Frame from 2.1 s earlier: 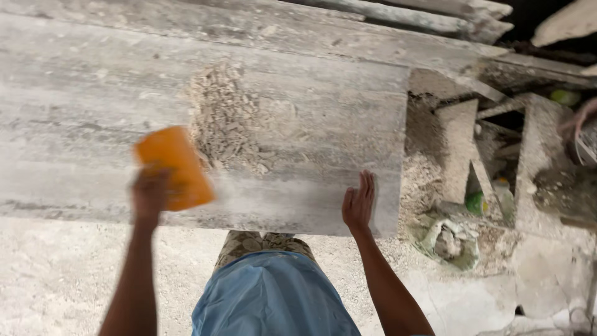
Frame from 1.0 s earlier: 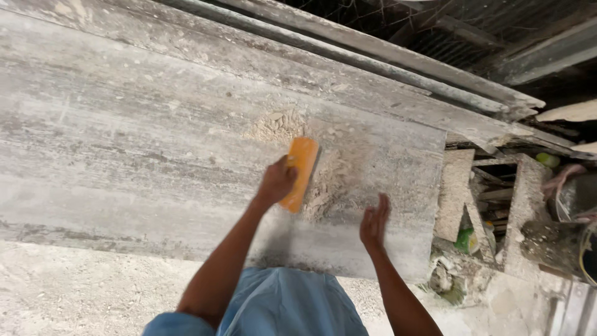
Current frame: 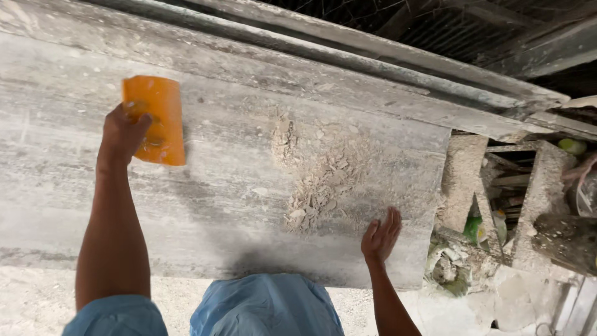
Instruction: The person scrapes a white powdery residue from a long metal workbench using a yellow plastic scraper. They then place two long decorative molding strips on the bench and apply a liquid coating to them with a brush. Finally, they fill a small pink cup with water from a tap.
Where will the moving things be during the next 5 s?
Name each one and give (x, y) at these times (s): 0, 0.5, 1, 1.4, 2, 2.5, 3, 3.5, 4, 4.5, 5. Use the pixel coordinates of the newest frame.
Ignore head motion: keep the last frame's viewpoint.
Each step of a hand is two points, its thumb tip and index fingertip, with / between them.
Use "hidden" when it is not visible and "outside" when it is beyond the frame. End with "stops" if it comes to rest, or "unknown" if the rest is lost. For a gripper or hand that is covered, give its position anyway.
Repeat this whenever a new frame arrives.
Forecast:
orange-yellow plastic scraper: (155, 120) (191, 116) (341, 138) (219, 193) (287, 180) (309, 148) (384, 153) (413, 150) (261, 201) (429, 186) (418, 236)
pile of white plaster scrapings: (322, 170) (322, 170) (343, 177) (364, 184) (364, 184) (364, 184) (371, 189) (370, 191) (364, 207) (445, 208) hidden
left hand: (154, 109)/(153, 99) (195, 106)/(196, 104) (339, 131)/(336, 115) (233, 189)/(233, 177) (289, 175)/(290, 165) (314, 141)/(308, 129) (397, 141)/(388, 118) (427, 135)/(418, 115) (260, 197)/(261, 182) (420, 194)/(418, 186) (431, 240)/(429, 238)
right hand: (377, 218)/(391, 206) (404, 219)/(420, 209) (402, 223)/(416, 212) (397, 222)/(411, 211) (398, 223)/(411, 211) (395, 223)/(410, 211) (404, 227)/(419, 212) (416, 220)/(423, 208) (420, 221)/(420, 208) (448, 235)/(435, 226) (451, 247)/(434, 235)

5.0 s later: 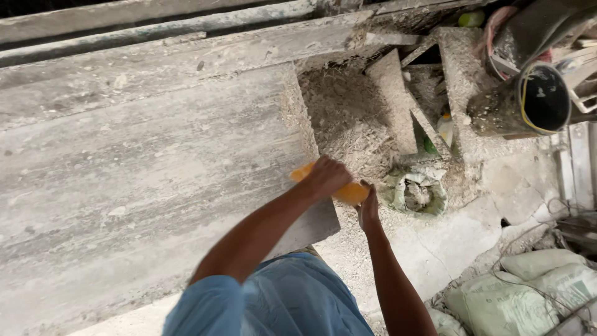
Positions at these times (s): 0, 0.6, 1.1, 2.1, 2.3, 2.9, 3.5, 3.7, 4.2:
orange-yellow plastic scraper: (331, 184) (209, 136) (232, 93) (264, 132) (289, 147) (287, 120) (173, 207) (77, 323) outside
left hand: (345, 182)/(342, 181) (206, 126)/(202, 120) (254, 104)/(233, 89) (260, 121)/(250, 110) (293, 128)/(288, 131) (289, 102)/(282, 91) (162, 202)/(162, 205) (50, 323)/(51, 325) outside
right hand: (373, 179)/(362, 175) (313, 161)/(323, 149) (316, 164)/(327, 153) (329, 163)/(335, 149) (328, 163)/(334, 149) (322, 165)/(331, 152) (313, 159)/(327, 142) (292, 178)/(294, 159) (123, 309)/(133, 299)

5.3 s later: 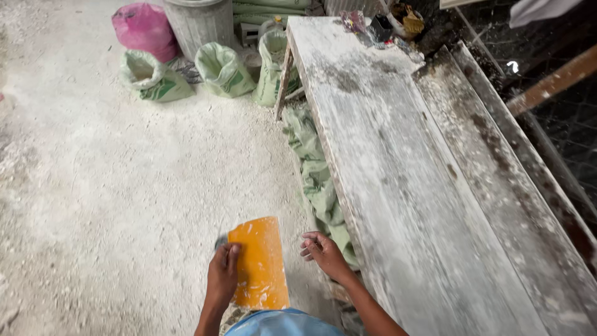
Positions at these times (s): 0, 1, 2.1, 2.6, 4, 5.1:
orange-yellow plastic scraper: (258, 263) (287, 83) (348, 29) (355, 42) stops
left hand: (233, 248)/(239, 248) (278, 80)/(278, 85) (345, 31)/(341, 38) (354, 48)/(348, 58) (345, 74)/(350, 74) (398, 112)/(412, 110)
right hand: (307, 243)/(303, 238) (334, 133)/(333, 134) (357, 73)/(373, 71) (360, 78)/(370, 73) (356, 99)/(360, 100) (393, 152)/(390, 155)

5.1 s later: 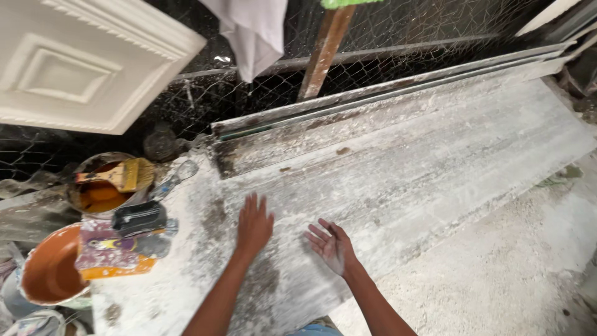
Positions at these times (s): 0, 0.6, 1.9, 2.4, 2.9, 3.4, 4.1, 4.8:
long brown molding strip: (392, 117) (392, 113) (383, 227) (383, 236) (392, 233) (396, 229) (400, 230) (395, 234)
left hand: (275, 211)/(264, 192) (257, 144)/(254, 137) (263, 320)/(260, 312) outside/(260, 311) (291, 324)/(292, 298) (301, 312)/(308, 288) (303, 310)/(294, 283) (240, 304)/(220, 322)
right hand: (333, 221)/(318, 218) (382, 207)/(369, 207) (392, 232)/(376, 233) (394, 244)/(373, 244) (400, 244)/(389, 250) (403, 241)/(398, 257) (399, 269)/(398, 263) (376, 255)/(401, 242)

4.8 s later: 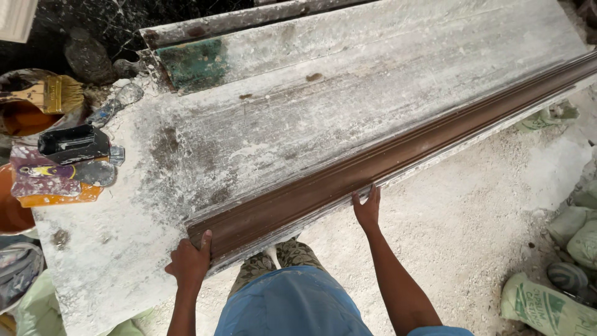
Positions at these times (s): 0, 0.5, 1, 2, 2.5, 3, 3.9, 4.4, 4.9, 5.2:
long brown molding strip: (373, 168) (382, 160) (370, 181) stops
long teal molding strip: (345, 33) (345, 33) (345, 33) (350, 23) (369, 49) (409, 74) (418, 79) (418, 79) (413, 81) (406, 82)
left hand: (211, 232)/(194, 248) (199, 223)/(179, 226) (316, 159)/(306, 137) (231, 61)/(218, 45) (247, 115)/(251, 114) (271, 177)/(271, 174) (274, 174)/(270, 168) (285, 168)/(274, 147) (280, 174)/(267, 145) (278, 176)/(262, 144)
right hand: (350, 186)/(377, 174) (361, 177)/(371, 168) (306, 129)/(281, 134) (350, 113)/(338, 115) (372, 98)/(363, 99) (400, 92)/(390, 105) (402, 105)/(389, 110) (397, 106)/(385, 112) (396, 111)/(386, 122) (389, 121)/(392, 127)

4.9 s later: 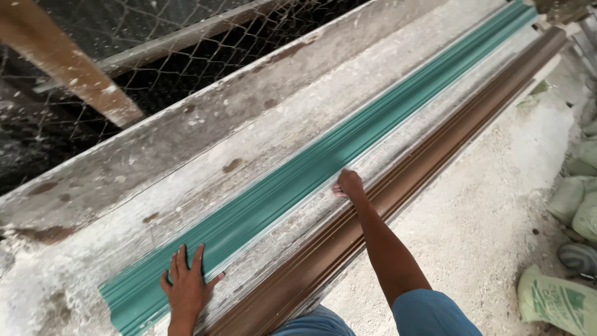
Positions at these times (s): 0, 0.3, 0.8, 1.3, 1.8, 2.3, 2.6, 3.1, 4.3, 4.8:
long teal molding strip: (340, 149) (333, 152) (310, 167) (307, 171) (294, 180) (261, 207) (246, 215) stops
left hand: (223, 276)/(201, 247) (220, 282)/(194, 249) (128, 294)/(102, 312) (140, 296)/(125, 304) (119, 297)/(119, 296) (126, 287)/(141, 292) outside outside outside outside
right hand: (341, 163)/(334, 178) (337, 175)/(342, 180) (328, 177)/(342, 161) (335, 171)/(350, 155) (311, 175)/(320, 153) (214, 238)/(209, 221) (157, 297)/(155, 285) (136, 325)/(142, 314) (128, 322)/(134, 314) (129, 326)/(134, 318)

